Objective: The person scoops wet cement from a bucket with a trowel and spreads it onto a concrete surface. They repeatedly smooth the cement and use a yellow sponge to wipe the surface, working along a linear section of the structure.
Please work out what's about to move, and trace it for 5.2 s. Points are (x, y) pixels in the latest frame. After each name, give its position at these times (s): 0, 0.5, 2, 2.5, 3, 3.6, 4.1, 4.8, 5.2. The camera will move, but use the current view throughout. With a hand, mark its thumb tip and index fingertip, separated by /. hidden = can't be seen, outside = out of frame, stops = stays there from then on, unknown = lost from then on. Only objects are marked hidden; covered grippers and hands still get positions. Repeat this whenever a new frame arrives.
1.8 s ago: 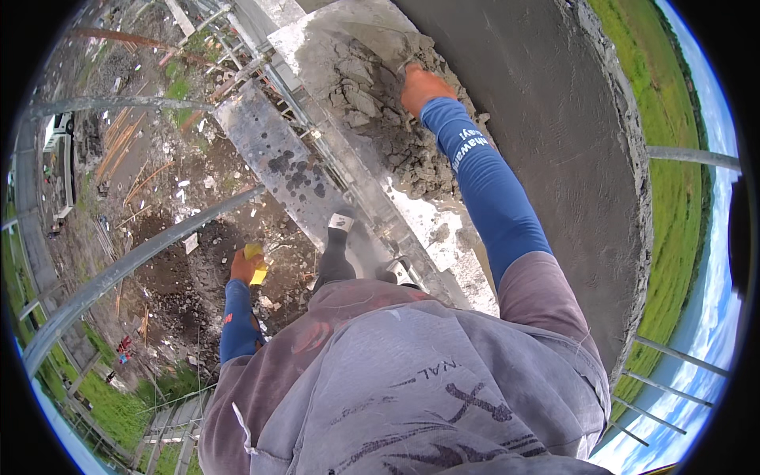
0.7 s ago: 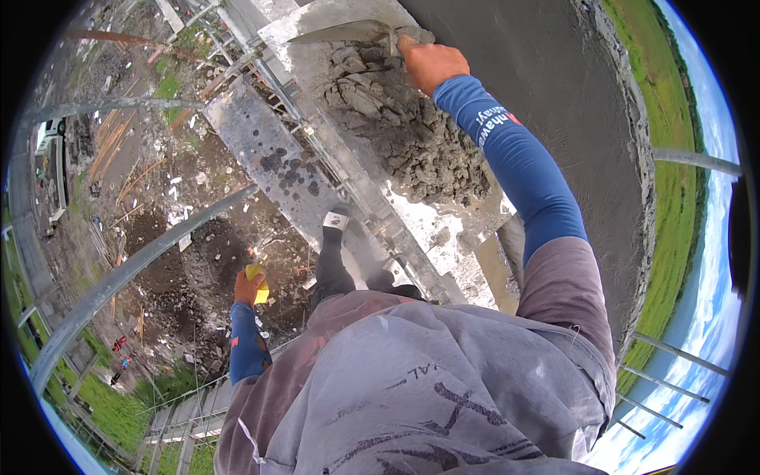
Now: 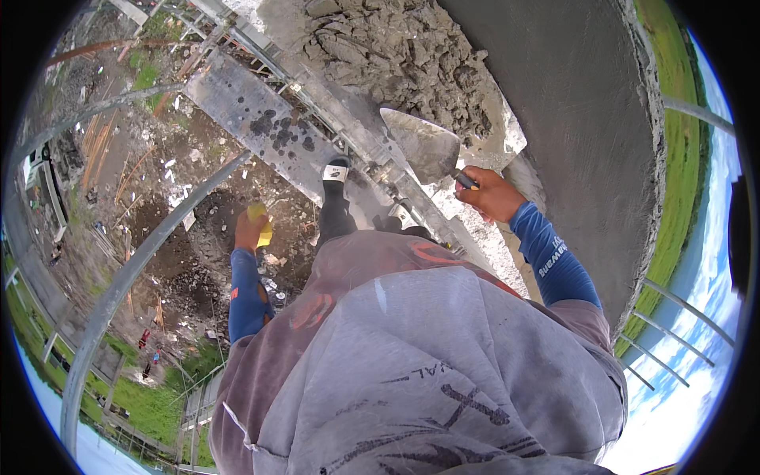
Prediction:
metal masonry trowel: (427, 148) (370, 93) (423, 68) (448, 75) (459, 91) (520, 254) (520, 257) (500, 80) (427, 28)
yellow sponge: (260, 224) (327, 83) (388, 109) (294, 123) (444, 132) (490, 209) (479, 202) (460, 110) (339, 77)
left hand: (262, 216)/(251, 209) (334, 83)/(303, 59) (395, 102)/(378, 88) (291, 109)/(284, 104) (445, 126)/(451, 96) (480, 212)/(500, 202) (471, 201)/(484, 203) (449, 85)/(468, 85) (312, 58)/(337, 43)
right hand: (458, 193)/(461, 192) (387, 111)/(394, 99) (453, 128)/(455, 110) (462, 133)/(462, 118) (463, 142)/(466, 128) (501, 270)/(505, 270) (498, 273)/(501, 274) (499, 130)/(507, 123) (453, 79)/(454, 67)

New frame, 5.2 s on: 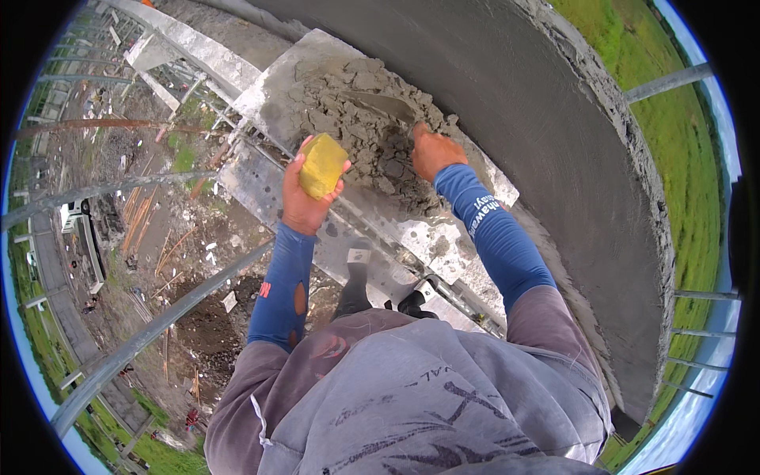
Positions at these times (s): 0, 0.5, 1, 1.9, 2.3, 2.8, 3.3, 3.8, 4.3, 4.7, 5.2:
metal masonry trowel: (394, 108) (369, 81) (340, 62) (411, 85) (427, 85) (381, 93) (443, 153) (425, 206) (430, 162) (436, 164) (427, 116)
yellow sponge: (322, 166) (292, 180) (307, 64) (288, 81) (286, 137) (283, 167) (325, 175) (331, 182) (341, 187) (379, 185) (462, 179)
left hand: (296, 154)/(318, 138) (279, 175)/(284, 155) (300, 43)/(303, 45) (282, 58)/(290, 57) (277, 119)/(283, 112) (262, 154)/(286, 148) (305, 162)/(325, 151) (314, 166)/(327, 154) (319, 172)/(334, 158) (353, 172)/(379, 159) (476, 174)/(468, 154)
right hand: (426, 149)/(426, 138) (388, 113)/(394, 93) (354, 103)/(357, 90) (432, 130)/(435, 114) (445, 133)/(452, 116) (416, 135)/(418, 121) (443, 197)/(452, 186) (432, 219)/(434, 215) (453, 211)/(457, 195) (460, 209)/(459, 197) (437, 183)/(429, 190)

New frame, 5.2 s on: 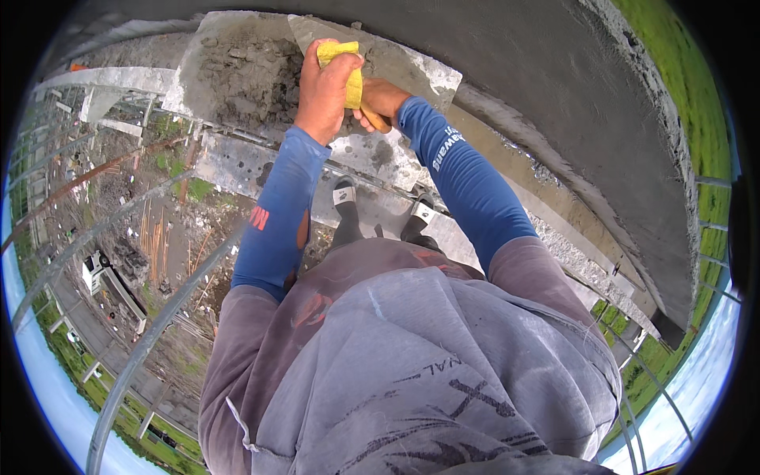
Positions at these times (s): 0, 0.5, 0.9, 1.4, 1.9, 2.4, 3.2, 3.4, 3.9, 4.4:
metal masonry trowel: (309, 33) (317, 46) (341, 63) (345, 139) (324, 93) (384, 89) (403, 103) (406, 61) (388, 39) (340, 19)
yellow sponge: (343, 70) (353, 79) (223, 103) (305, 313) (253, 242) (277, 276) (268, 247) (278, 265) (274, 258) (283, 282)
left hand: (353, 58)/(342, 44) (356, 50)/(353, 59) (231, 88)/(203, 86) (302, 295)/(293, 300) (254, 230)/(244, 226) (280, 260)/(273, 261) (270, 234)/(260, 229) (280, 250)/(272, 250) (274, 245)/(264, 242) (283, 266)/(273, 263)
right hand: (346, 89)/(346, 100) (322, 79)/(316, 89) (386, 82)/(387, 68) (370, 139)/(378, 130) (346, 109)/(354, 121) (412, 110)/(421, 119) (448, 109)/(444, 101) (441, 85)/(450, 78) (398, 76)/(405, 60) (375, 40)/(370, 25)

